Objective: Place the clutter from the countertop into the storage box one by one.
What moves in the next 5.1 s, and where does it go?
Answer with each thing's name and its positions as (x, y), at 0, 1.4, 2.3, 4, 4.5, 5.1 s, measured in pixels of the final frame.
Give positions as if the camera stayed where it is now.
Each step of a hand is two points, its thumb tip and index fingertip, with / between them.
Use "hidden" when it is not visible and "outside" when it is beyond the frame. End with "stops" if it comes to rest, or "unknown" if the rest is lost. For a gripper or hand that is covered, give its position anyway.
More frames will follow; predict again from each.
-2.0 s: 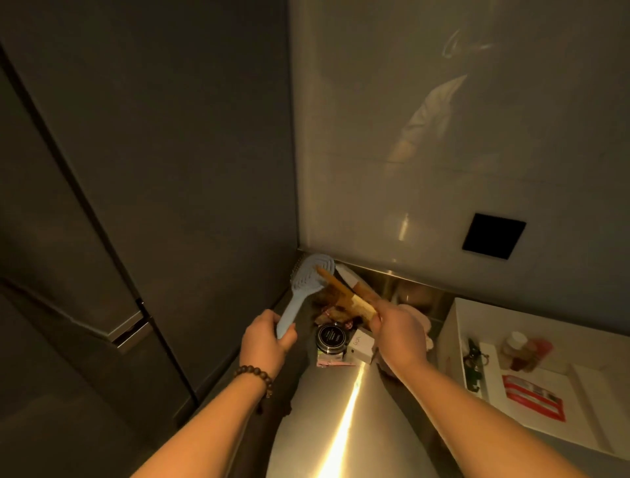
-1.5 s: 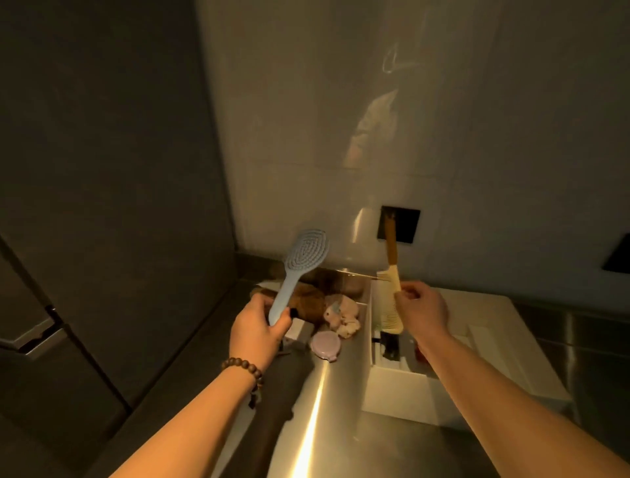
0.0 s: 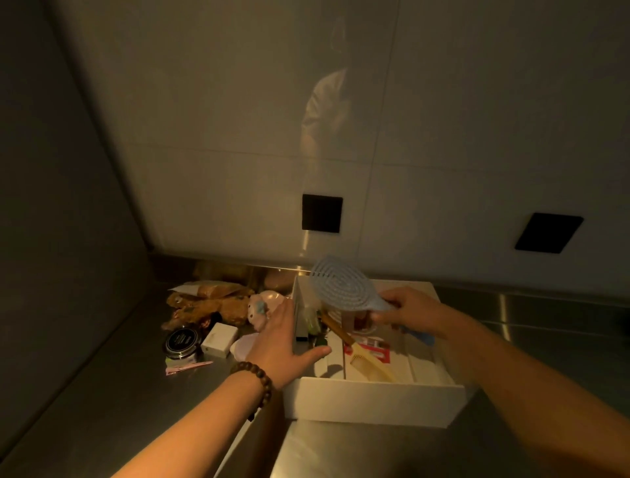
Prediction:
blue hairbrush: (362, 296) (349, 329) stops
round black tin: (182, 342) (182, 342) (174, 327) (314, 294) (320, 300) (374, 347)
white charger block: (219, 340) hidden (213, 329) (392, 309) (385, 313) (384, 317)
left hand: (330, 347)/(295, 293) (240, 336)/(235, 318) (191, 335)/(170, 311) (328, 314)/(312, 273) (333, 321)/(320, 279) (330, 337)/(305, 278)
right hand: (371, 315)/(366, 305) (242, 314)/(238, 300) (206, 341)/(218, 310) (397, 305)/(389, 301) (393, 305)/(391, 302) (378, 339)/(378, 335)

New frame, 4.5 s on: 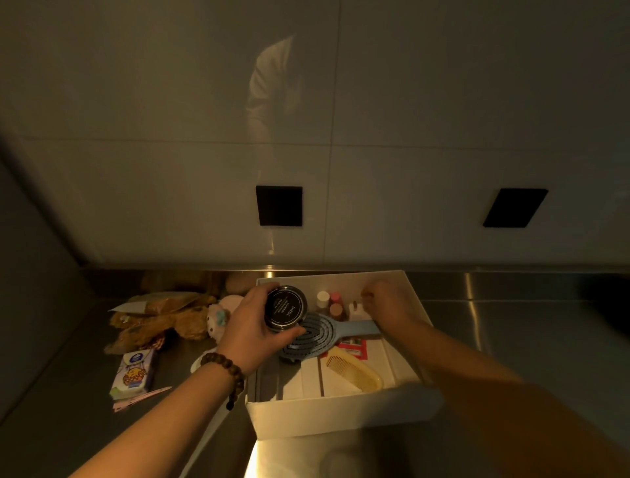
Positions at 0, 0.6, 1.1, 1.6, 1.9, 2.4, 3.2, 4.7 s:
round black tin: (285, 307) (349, 349) (341, 376) (343, 382) stops
cartoon tissue pack: (132, 374) (132, 374) (132, 374) (132, 374) (132, 374) (137, 368) (180, 297) (300, 375)
round lilac case: (196, 371) (196, 371) (196, 371) (196, 371) (196, 371) (201, 364) (236, 280) hidden
left hand: (302, 329)/(284, 283) (299, 347)/(267, 283) (293, 345)/(258, 289) (263, 340)/(246, 304) (161, 377)/(146, 341) (151, 371)/(120, 354) (187, 312)/(169, 278) (287, 335)/(271, 292)
right hand: (366, 298)/(364, 295) (352, 340)/(352, 335) (345, 354)/(345, 350) (280, 320)/(280, 306) (159, 354)/(171, 332) (192, 374)/(199, 343) (225, 292)/(228, 254) (312, 345)/(311, 312)

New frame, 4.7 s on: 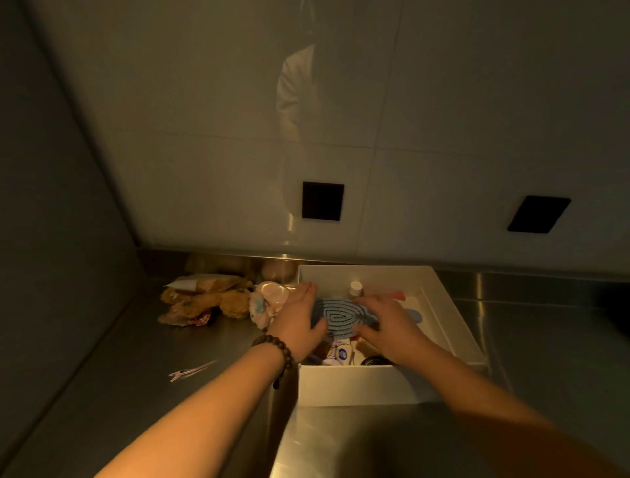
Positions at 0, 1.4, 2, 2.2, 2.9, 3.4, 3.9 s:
thin pink hair clip: (191, 372) (187, 347) (330, 298) (365, 313) hidden hidden hidden
pink bunny plush scrunchie: (263, 307) (245, 312) (392, 271) (417, 298) (370, 316) (355, 339) hidden
brown teddy bear: (210, 305) (210, 305) (210, 305) (210, 305) (210, 305) (210, 305) (223, 303)
left hand: (329, 314)/(315, 276) (184, 348)/(180, 351) (332, 295)/(327, 295) (359, 313)/(355, 311) (335, 332)/(303, 274) (331, 324)/(303, 276) (214, 311)/(217, 302)
right hand: (353, 323)/(351, 295) (243, 317)/(255, 298) (389, 264)/(399, 258) (413, 289)/(418, 278) (365, 335)/(361, 300) (346, 345)/(352, 290) (242, 298)/(243, 275)

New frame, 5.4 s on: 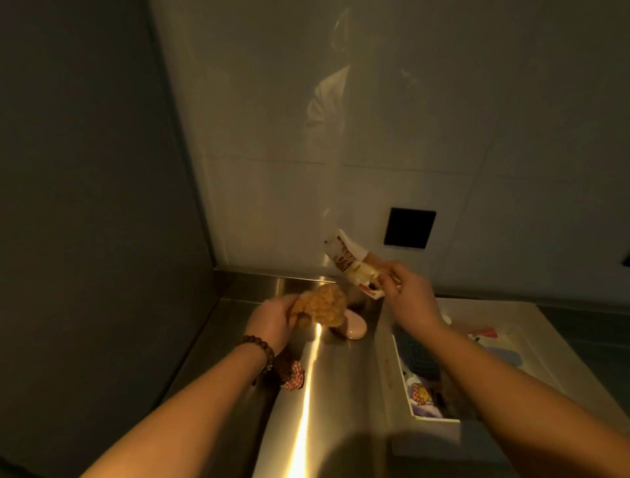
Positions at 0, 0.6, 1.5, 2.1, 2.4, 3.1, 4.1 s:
brown teddy bear: (313, 307) (466, 281) (465, 364) (469, 367) (476, 368) (458, 353) (458, 353)
packaged yellow cake: (356, 264) (530, 278) (561, 323) (516, 348) (509, 343) (517, 363) (517, 363)
red checked scrunchie: (291, 375) (291, 375) (291, 375) (291, 375) (291, 375) (291, 375) (307, 314)
pink oval case: (352, 324) (352, 324) (352, 324) (352, 324) (352, 324) (342, 318) (329, 281)
left hand: (299, 313)/(306, 295) (463, 280)/(464, 276) (492, 395)/(461, 320) (503, 388)/(458, 308) (505, 394)/(463, 314) (332, 326)/(321, 302) (308, 321)/(297, 305)
right hand: (381, 274)/(374, 268) (561, 298)/(550, 295) (589, 329)/(582, 334) (491, 369)/(489, 328) (488, 372)/(483, 328) (340, 321)/(334, 301) (328, 295)/(330, 265)

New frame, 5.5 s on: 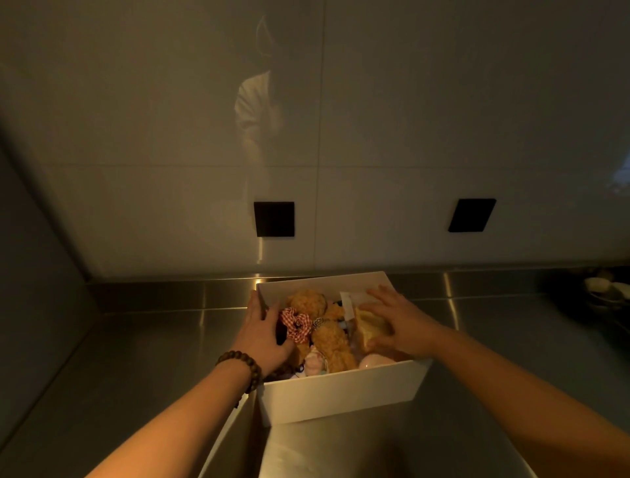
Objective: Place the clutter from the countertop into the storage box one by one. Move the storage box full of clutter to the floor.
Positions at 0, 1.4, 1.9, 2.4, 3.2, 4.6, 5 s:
cartoon tissue pack: (297, 376) (284, 418) outside outside hidden hidden hidden
pink bunny plush scrunchie: (314, 363) (316, 419) outside outside hidden hidden hidden
brown teddy bear: (323, 333) (327, 374) (357, 475) outside hidden hidden hidden
packaged yellow cake: (367, 323) (385, 373) outside outside hidden hidden hidden
red checked scrunchie: (295, 324) (293, 363) (313, 458) outside hidden hidden hidden
pink oval case: (376, 362) (394, 418) outside outside hidden hidden hidden
white storage box: (337, 350) (344, 395) outside outside hidden hidden hidden
left hand: (297, 337)/(280, 294) (276, 372)/(265, 345) (290, 468)/(293, 418) outside unknown
right hand: (366, 342)/(358, 300) (405, 368)/(410, 327) outside/(489, 467) outside unknown

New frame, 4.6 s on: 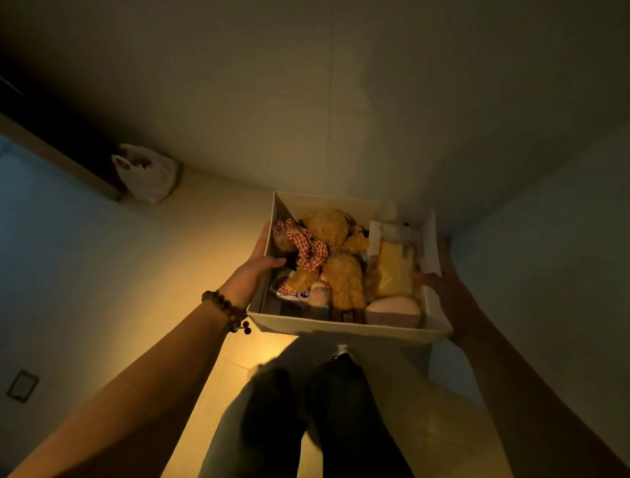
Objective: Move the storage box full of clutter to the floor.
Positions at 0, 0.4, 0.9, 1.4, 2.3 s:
cartoon tissue pack: (291, 290) (302, 254) (317, 239) (318, 240) (309, 226)
pink bunny plush scrunchie: (319, 295) (320, 262) (328, 246) (327, 242) (316, 229)
brown teddy bear: (336, 261) (335, 242) (339, 234) (337, 230) (325, 219)
packaged yellow cake: (394, 264) (365, 248) (359, 240) (357, 235) (346, 223)
red checked scrunchie: (306, 245) (319, 230) (328, 224) (327, 222) (313, 211)
pink oval case: (393, 310) (359, 274) (353, 258) (351, 251) (341, 238)
white storage box: (350, 268) (342, 246) (343, 237) (342, 233) (331, 222)
left hand: (293, 261)/(283, 221) (305, 232)/(305, 213) (322, 228)/(319, 211) (325, 251)/(317, 218) (313, 237)/(299, 206)
right hand: (413, 271)/(414, 261) (379, 255)/(394, 241) (364, 246)/(381, 232) (350, 251)/(376, 234) (335, 242)/(365, 225)

